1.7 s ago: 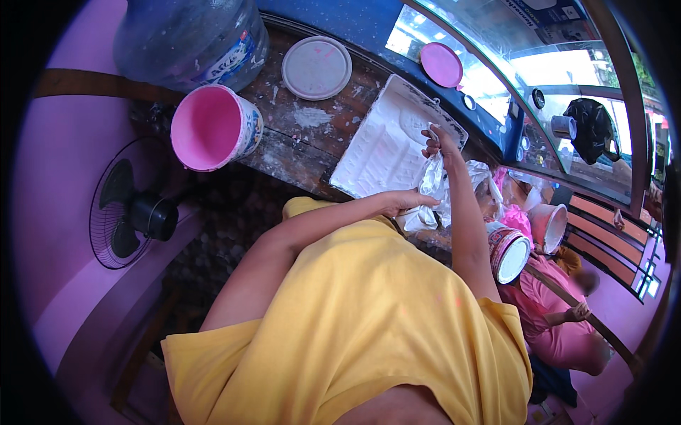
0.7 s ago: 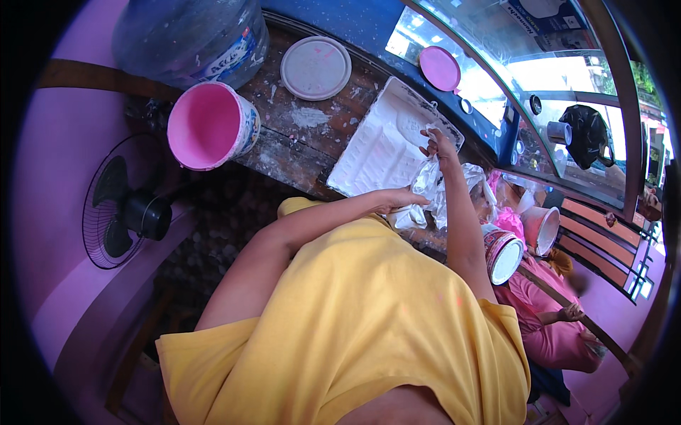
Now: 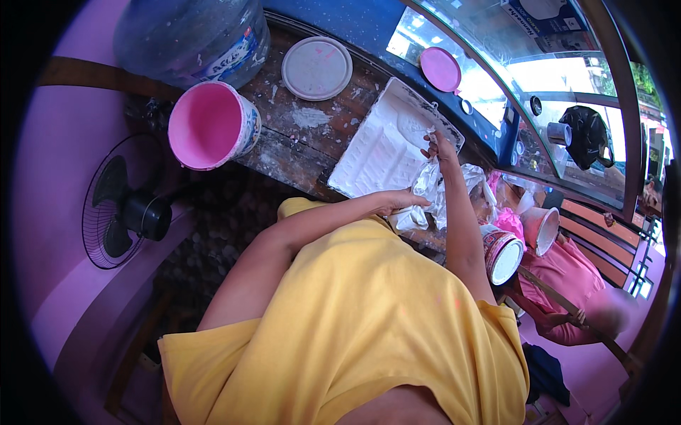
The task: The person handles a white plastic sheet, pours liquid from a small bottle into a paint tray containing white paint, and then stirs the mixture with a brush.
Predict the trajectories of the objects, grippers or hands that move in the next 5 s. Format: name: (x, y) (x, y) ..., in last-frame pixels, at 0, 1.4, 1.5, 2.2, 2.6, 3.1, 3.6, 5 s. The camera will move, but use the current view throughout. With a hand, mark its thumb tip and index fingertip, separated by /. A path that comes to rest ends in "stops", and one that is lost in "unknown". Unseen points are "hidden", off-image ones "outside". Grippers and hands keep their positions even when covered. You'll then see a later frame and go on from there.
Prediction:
twisted paint-smeared white plastic sheet: (426, 186) (427, 185) (427, 185) (430, 185) (366, 96) (311, 87) (298, 94) (298, 94)
left hand: (431, 203)/(429, 207) (431, 205)/(430, 209) (431, 204)/(431, 208) (430, 199)/(427, 190) (362, 138)/(347, 107) (315, 121)/(292, 94) (335, 115)/(319, 86) (278, 199)/(270, 184)
right hand: (434, 130)/(424, 138) (429, 133)/(430, 136) (429, 133)/(430, 137) (445, 128)/(439, 131) (416, 79)/(399, 60) (349, 49)/(327, 53) (381, 72)/(339, 58) (320, 179)/(280, 189)

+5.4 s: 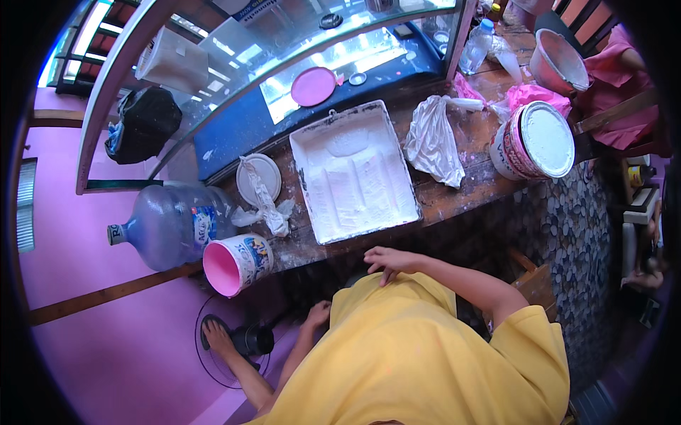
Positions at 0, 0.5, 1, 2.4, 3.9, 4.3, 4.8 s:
small clear plastic bottle: (475, 49) (475, 49) (475, 49) (376, 189) (308, 174) stops
blue bottle cap: (486, 24) (486, 24) (486, 24) (363, 164) (443, 133) (450, 138) (448, 140)
left hand: (332, 304)/(330, 303) (339, 277)/(343, 296) (313, 287)/(322, 300) (384, 193)/(360, 157) (317, 190)/(302, 171) stops
right hand: (368, 261)/(370, 255) (420, 248)/(427, 255) (429, 225)/(433, 229) (349, 168)/(370, 147) (444, 142)/(443, 122) (450, 146)/(449, 127) (448, 149)/(447, 130)

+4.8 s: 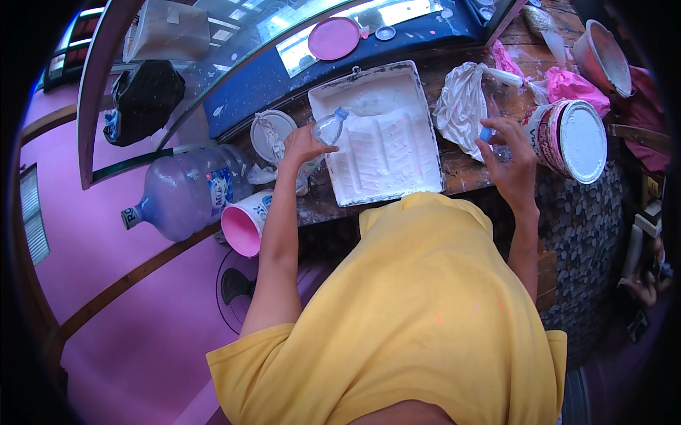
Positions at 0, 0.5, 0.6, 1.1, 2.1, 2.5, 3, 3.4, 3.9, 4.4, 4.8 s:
small clear plastic bottle: (328, 130) (326, 128) (326, 129) (326, 128) (342, 140) (370, 166) (384, 185) (474, 108) (542, 44) stops
blue bottle cap: (486, 134) (483, 133) (482, 133) (477, 130) (385, 110) (382, 132) (399, 143) (517, 77) (559, 32) stops
left hand: (336, 150)/(318, 127) (334, 149)/(316, 127) (334, 149)/(316, 127) (333, 149)/(316, 127) (367, 150)/(345, 131) (396, 179)/(378, 151) (402, 209)/(399, 177) (454, 144)/(424, 91) (394, 141)/(397, 154) (389, 181)/(380, 193) (377, 225)/(370, 230)
right hand: (484, 142)/(487, 124) (481, 142)/(485, 123) (480, 142)/(484, 122) (474, 140)/(479, 121) (392, 121)/(387, 100) (395, 136)/(373, 122) (402, 156)/(402, 140) (515, 77)/(520, 67) (557, 32)/(562, 24) unknown

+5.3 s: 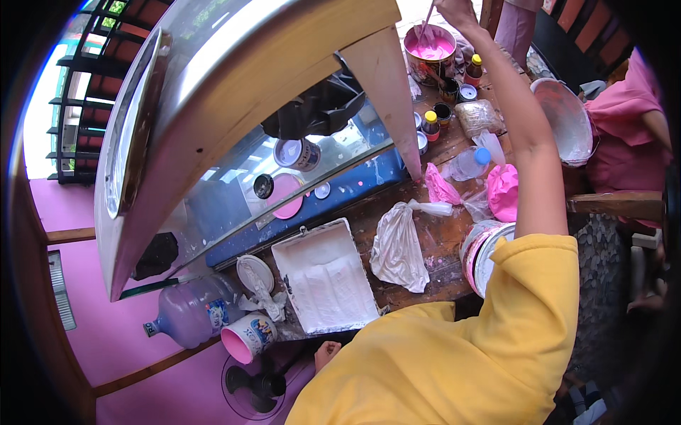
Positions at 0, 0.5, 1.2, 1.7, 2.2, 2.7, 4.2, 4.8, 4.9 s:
long thin pink-stained paintbrush: (428, 18) (483, 27) (545, 188) (336, 300) (327, 306) (330, 297) (332, 311) (331, 307) (345, 304)
left hand: (340, 343)/(338, 345) (345, 348)/(342, 351) (299, 324)/(309, 323) (312, 321)/(324, 323) (312, 326)/(310, 324) stops
right hand: outside (492, 15)/(490, 16) (585, 202)/(585, 206) (347, 310)/(345, 302) (340, 321)/(334, 313) (341, 312)/(335, 303) (345, 324)/(339, 317) (343, 320)/(337, 311) (351, 317)/(346, 309)

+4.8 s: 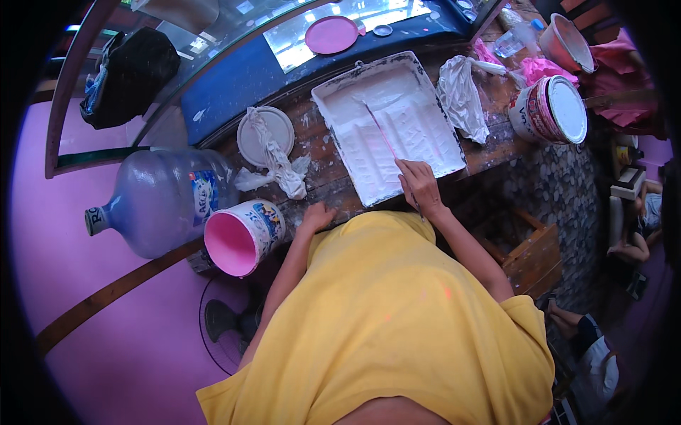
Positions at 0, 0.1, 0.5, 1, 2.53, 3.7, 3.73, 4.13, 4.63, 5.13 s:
long thin pink-stained paintbrush: (393, 155) (413, 149) (386, 153) (403, 142) (426, 159) (402, 156) (387, 162) (417, 139) (412, 137) (410, 146)
right hand: (406, 175)/(403, 158) (418, 169)/(416, 153) (394, 171)/(391, 155) (406, 162)/(404, 146) (431, 177)/(430, 162) (409, 171)/(407, 158) (404, 174)/(401, 161) (421, 154)/(419, 141) (414, 157)/(412, 143) (414, 161)/(412, 149)

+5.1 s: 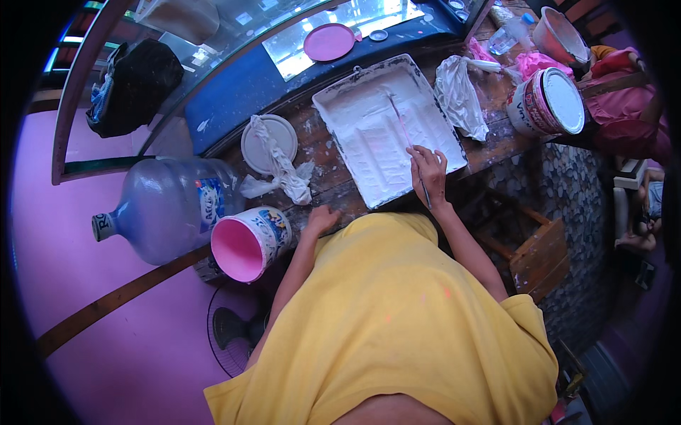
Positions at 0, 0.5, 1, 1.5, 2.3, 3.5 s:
long thin pink-stained paintbrush: (410, 147) (424, 153) (424, 154) (416, 161) (431, 142) (408, 152)
right hand: (415, 162)/(412, 150) (430, 169)/(426, 158) (428, 169)/(425, 161) (427, 168)/(421, 163) (432, 159)/(428, 151) (413, 169)/(408, 161)

